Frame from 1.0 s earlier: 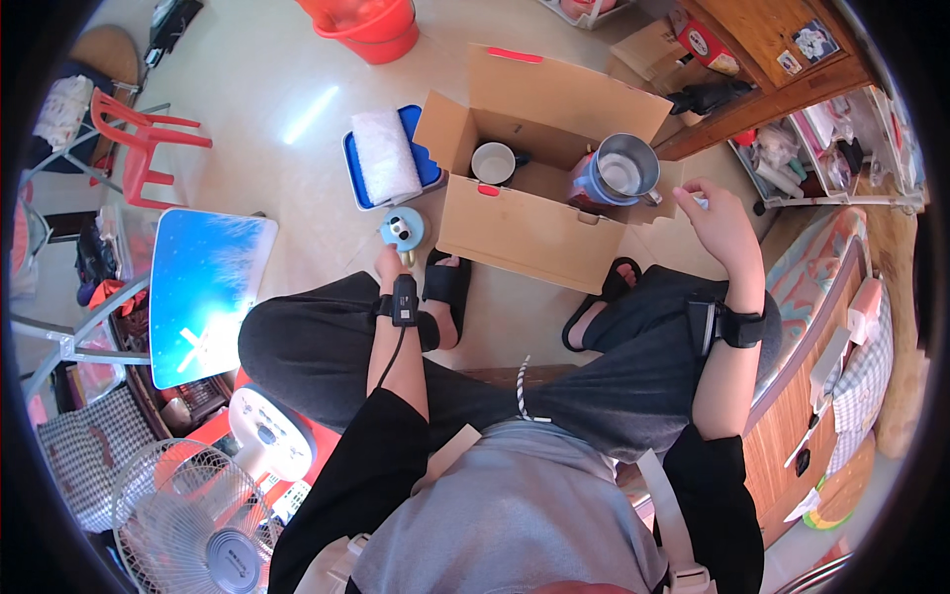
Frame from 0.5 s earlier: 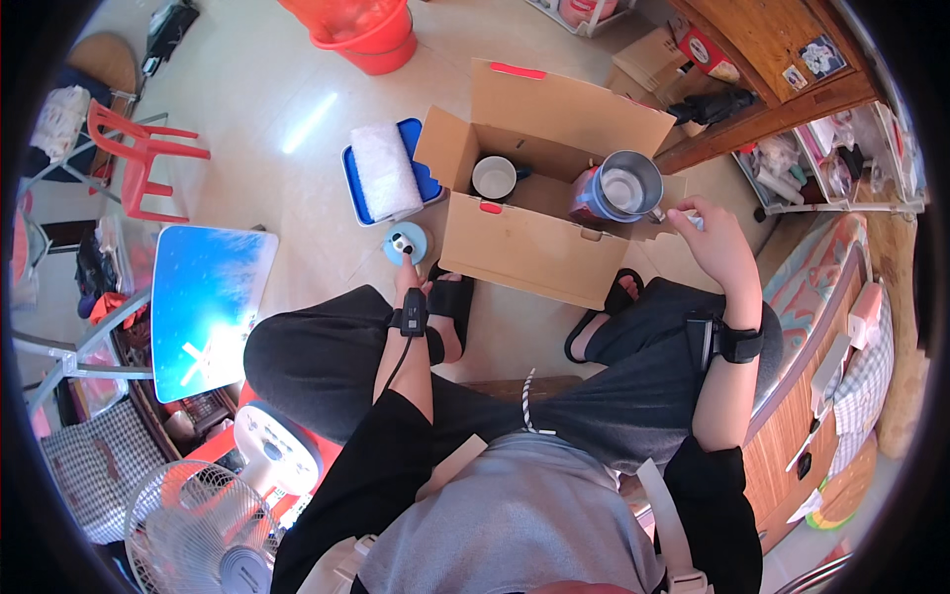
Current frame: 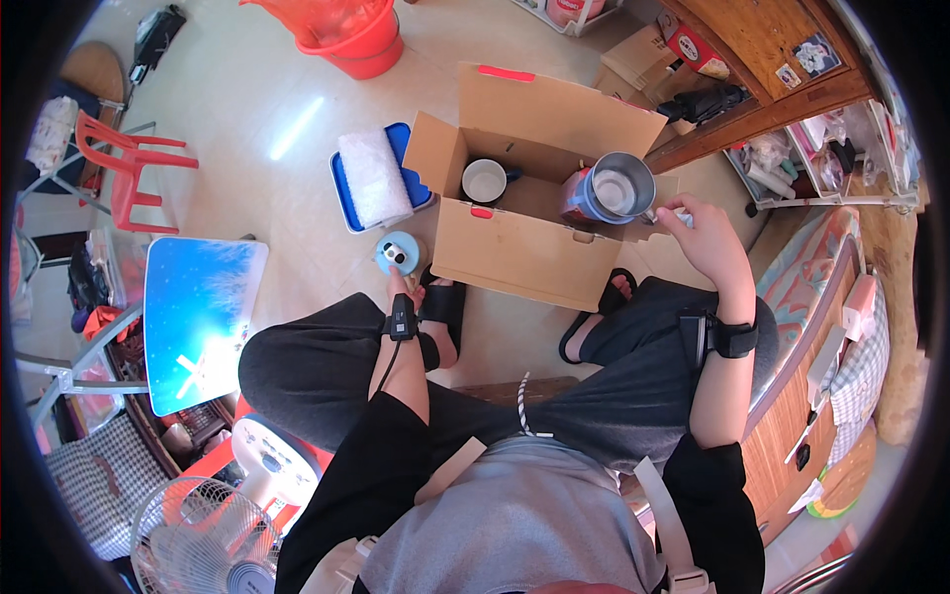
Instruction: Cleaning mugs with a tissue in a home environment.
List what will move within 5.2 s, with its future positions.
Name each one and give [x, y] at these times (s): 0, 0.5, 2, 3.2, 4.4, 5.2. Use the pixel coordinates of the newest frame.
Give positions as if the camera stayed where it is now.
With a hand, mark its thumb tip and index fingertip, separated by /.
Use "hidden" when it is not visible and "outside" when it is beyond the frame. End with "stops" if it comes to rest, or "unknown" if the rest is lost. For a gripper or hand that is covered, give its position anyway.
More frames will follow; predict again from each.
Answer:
yellow mug with blue cartoon lid: [396, 254] [389, 260] [529, 206] [544, 202] [525, 174] [532, 195]
crumpled white tissue: [684, 217] [685, 216] [604, 203] [605, 203] [674, 205] [683, 202]
left hand: [386, 263]/[403, 269] [381, 268]/[400, 278] [447, 194]/[456, 235] [465, 188]/[480, 230] [506, 167]/[480, 188] [523, 191]/[498, 201]
right hand: [662, 213]/[669, 213] [663, 210]/[669, 210] [608, 212]/[601, 192] [605, 201]/[605, 197] [676, 196]/[665, 192] [683, 196]/[675, 194]

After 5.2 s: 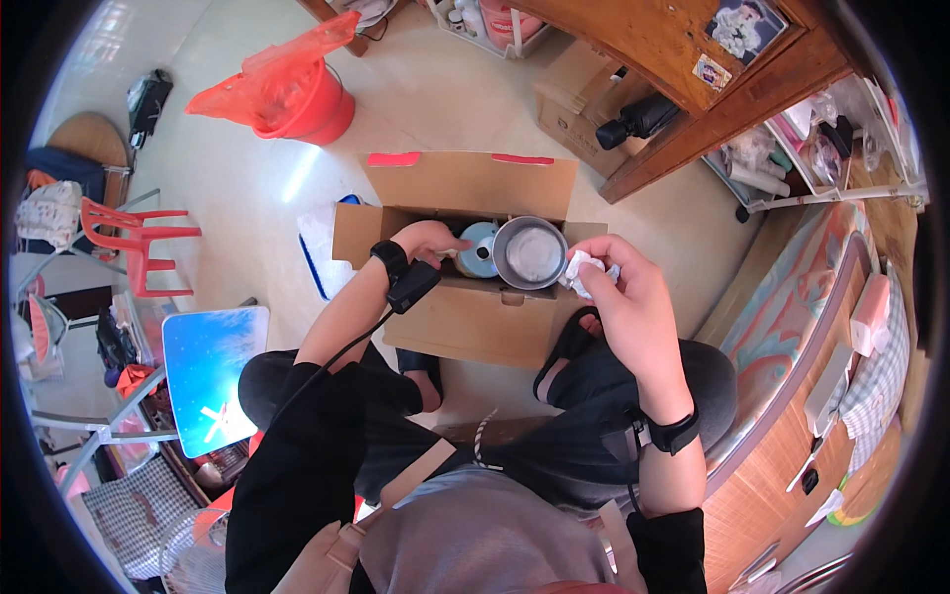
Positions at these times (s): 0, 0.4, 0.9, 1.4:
left hand: [473, 244]/[454, 255] [474, 250]/[458, 261] [475, 257]/[459, 262] [475, 266]/[461, 269]

